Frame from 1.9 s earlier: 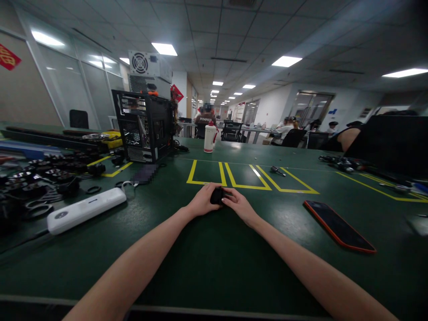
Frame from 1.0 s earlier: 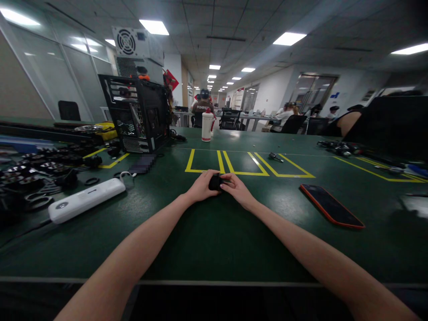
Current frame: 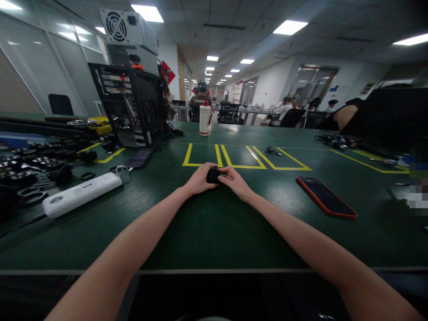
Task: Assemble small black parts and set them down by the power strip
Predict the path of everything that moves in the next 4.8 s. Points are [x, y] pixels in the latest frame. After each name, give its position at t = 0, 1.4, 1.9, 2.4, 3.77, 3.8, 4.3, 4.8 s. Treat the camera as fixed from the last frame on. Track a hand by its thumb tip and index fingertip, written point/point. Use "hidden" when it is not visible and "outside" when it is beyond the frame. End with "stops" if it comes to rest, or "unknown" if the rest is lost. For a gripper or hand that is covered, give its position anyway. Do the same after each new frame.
small black housing: [212, 176] [212, 175] [212, 174] [207, 172] [225, 252] [223, 253] [178, 263] [152, 264]
black plastic ring: [217, 175] [218, 175] [224, 179] [228, 182] [256, 243] [254, 247] [194, 261] [170, 258]
left hand: [217, 185]/[218, 167] [217, 185]/[218, 167] [218, 184]/[217, 165] [215, 180]/[210, 167] [222, 267]/[242, 231] [221, 270]/[242, 233] [173, 281]/[184, 244] [159, 277]/[162, 238]
right hand: [220, 178]/[219, 172] [221, 181]/[219, 170] [234, 179]/[230, 167] [225, 188]/[224, 173] [260, 254]/[247, 227] [259, 260]/[246, 231] [194, 285]/[186, 236] [153, 289]/[165, 253]

